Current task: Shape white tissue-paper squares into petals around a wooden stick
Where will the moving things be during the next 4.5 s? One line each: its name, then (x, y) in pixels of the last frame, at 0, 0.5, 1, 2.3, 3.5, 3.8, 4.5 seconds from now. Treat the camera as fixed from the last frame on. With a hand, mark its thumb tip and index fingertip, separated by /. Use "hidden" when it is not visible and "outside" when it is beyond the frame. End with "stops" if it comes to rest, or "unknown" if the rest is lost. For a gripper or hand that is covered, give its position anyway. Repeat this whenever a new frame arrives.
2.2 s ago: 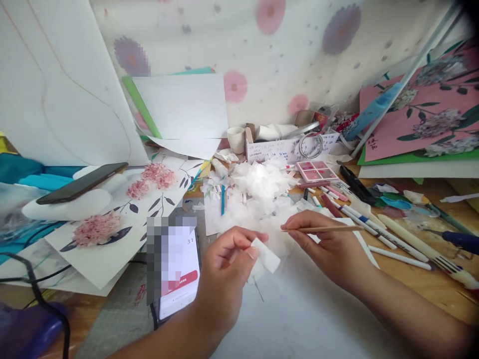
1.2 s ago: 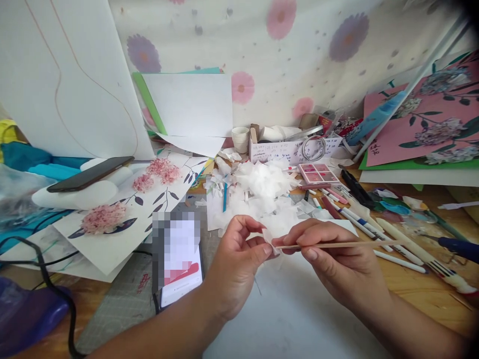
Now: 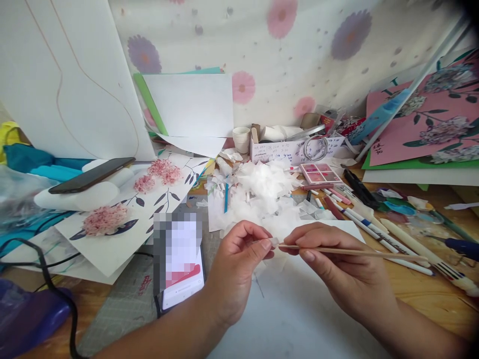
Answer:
flat wooden stick: (350, 252) (343, 245) (341, 242) (316, 233) (338, 214) (294, 254) (300, 209)
white tissue-paper square: (276, 246) (277, 248) (274, 242) (258, 247) hidden hidden hidden
layered white tissue-paper square: hidden hidden hidden hidden (259, 270) (261, 271) (264, 311)
left hand: (272, 238)/(267, 245) (272, 240)/(267, 245) (269, 233)/(268, 237) (244, 218)/(244, 219) (257, 282)/(257, 271) (258, 281)/(257, 273) (272, 324)/(266, 311)
right hand: (300, 251)/(298, 250) (299, 247)/(296, 248) (299, 246)/(297, 245) (288, 247)/(288, 255) (302, 222)/(299, 224) (277, 264)/(275, 271) (275, 217)/(273, 226)

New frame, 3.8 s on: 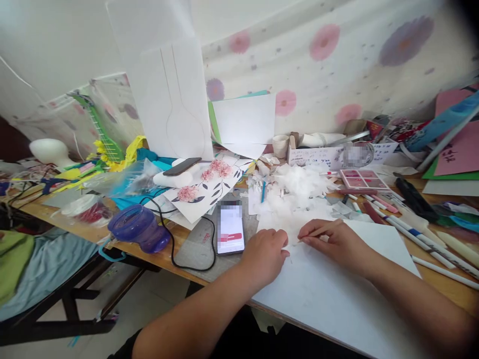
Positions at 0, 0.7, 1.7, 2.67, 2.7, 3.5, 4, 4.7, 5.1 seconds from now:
flat wooden stick: (318, 232) (325, 196) (266, 178) (334, 203) stops
layered white tissue-paper square: (289, 245) (288, 268) (268, 263) (282, 224) stops
left hand: (285, 252)/(285, 247) (294, 276)/(290, 268) (282, 265)/(283, 272) (282, 211)/(278, 220) (281, 211)/(278, 220) (280, 209)/(279, 221) (278, 207)/(286, 213) (284, 215)/(281, 219) (286, 221)/(287, 223)
right hand: (302, 236)/(300, 244) (303, 201)/(301, 210) (257, 181)/(259, 196) (305, 212)/(304, 210) (305, 213)/(303, 210) (300, 217)/(299, 214) (299, 215)/(297, 213) (302, 214)/(301, 213) (305, 215)/(303, 210)

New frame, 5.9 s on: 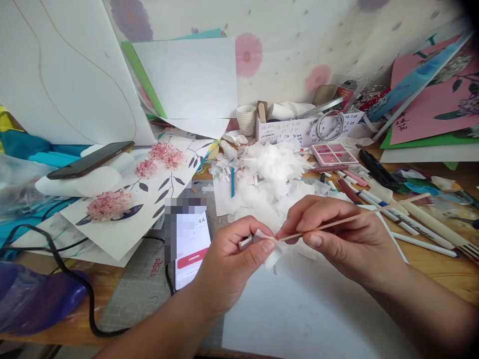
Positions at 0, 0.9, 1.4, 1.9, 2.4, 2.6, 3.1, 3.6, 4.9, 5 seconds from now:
flat wooden stick: (353, 217) (353, 218) (355, 218) (354, 214) (345, 229) (347, 233) (340, 189) (326, 207) (362, 223) (362, 223)
layered white tissue-paper square: (269, 248) (269, 250) (268, 246) (265, 231) (268, 234) (268, 234) (264, 227) (268, 233) (266, 246) (266, 246)
left hand: (274, 241)/(273, 248) (275, 240)/(271, 250) (273, 238)/(266, 242) (258, 224)/(250, 222) (275, 235)/(269, 239) (268, 234)/(267, 240) (259, 227)/(257, 237) (282, 243)/(268, 215) (279, 244)/(275, 253) (279, 245)/(276, 252)
right hand: (304, 240)/(302, 241) (303, 241)/(302, 244) (299, 241)/(302, 247) (297, 237)/(296, 241) (289, 238)/(287, 242) (286, 239)/(282, 243) (304, 205)/(305, 204) (296, 227)/(299, 227) (309, 248)/(310, 245) (307, 247)/(307, 246)

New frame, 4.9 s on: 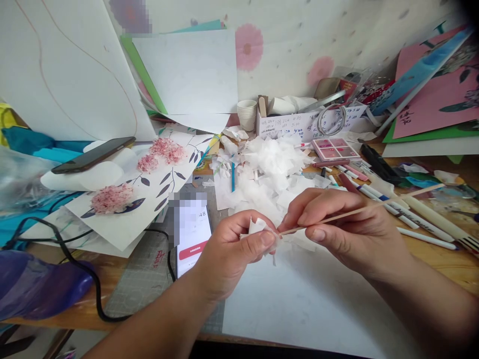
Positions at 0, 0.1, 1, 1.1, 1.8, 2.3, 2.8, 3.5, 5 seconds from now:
right hand: (306, 237)/(306, 233) (303, 236)/(303, 234) (300, 239)/(299, 238) (301, 239)/(299, 237) (300, 241)/(299, 240) stops

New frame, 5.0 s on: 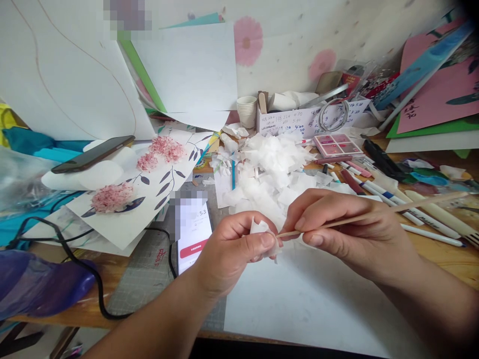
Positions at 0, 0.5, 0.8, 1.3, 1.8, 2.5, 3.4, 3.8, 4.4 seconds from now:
flat wooden stick: (365, 216) (367, 217) (368, 216) (368, 214) (368, 216) (349, 182) (181, 179) (191, 171) (185, 177)
layered white tissue-paper square: (264, 237) (265, 237) (265, 237) (266, 237) (265, 238) (262, 239) (278, 279) (277, 268) (274, 261)
left hand: (276, 236)/(275, 248) (277, 235)/(273, 247) (277, 236)/(274, 248) (277, 237)/(277, 249) (277, 238)/(274, 249) (279, 241)/(276, 251) (303, 313)/(289, 289) (292, 278)/(286, 283) (285, 268)/(284, 270)
right hand: (302, 241)/(300, 241) (301, 241)/(302, 243) (304, 242)/(302, 242) (302, 239)/(303, 240) (302, 242)/(302, 243) (312, 202)/(304, 205) (172, 201)/(192, 208) (179, 190)/(188, 199) (175, 197)/(183, 204)

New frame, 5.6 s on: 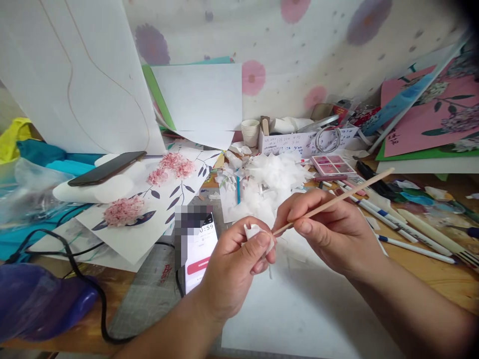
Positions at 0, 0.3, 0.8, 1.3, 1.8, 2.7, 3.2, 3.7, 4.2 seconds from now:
flat wooden stick: (333, 201) (340, 204) (349, 206) (355, 210) (355, 213) stops
left hand: (269, 231)/(268, 250) (271, 234)/(267, 247) (270, 236)/(272, 241) (273, 242)/(272, 245) (269, 236)/(270, 246) stops
right hand: (298, 224)/(295, 224) (300, 232)/(294, 230) (303, 234)/(297, 231) (300, 238)/(297, 238) (301, 240)/(295, 239) (298, 241)/(294, 237) stops

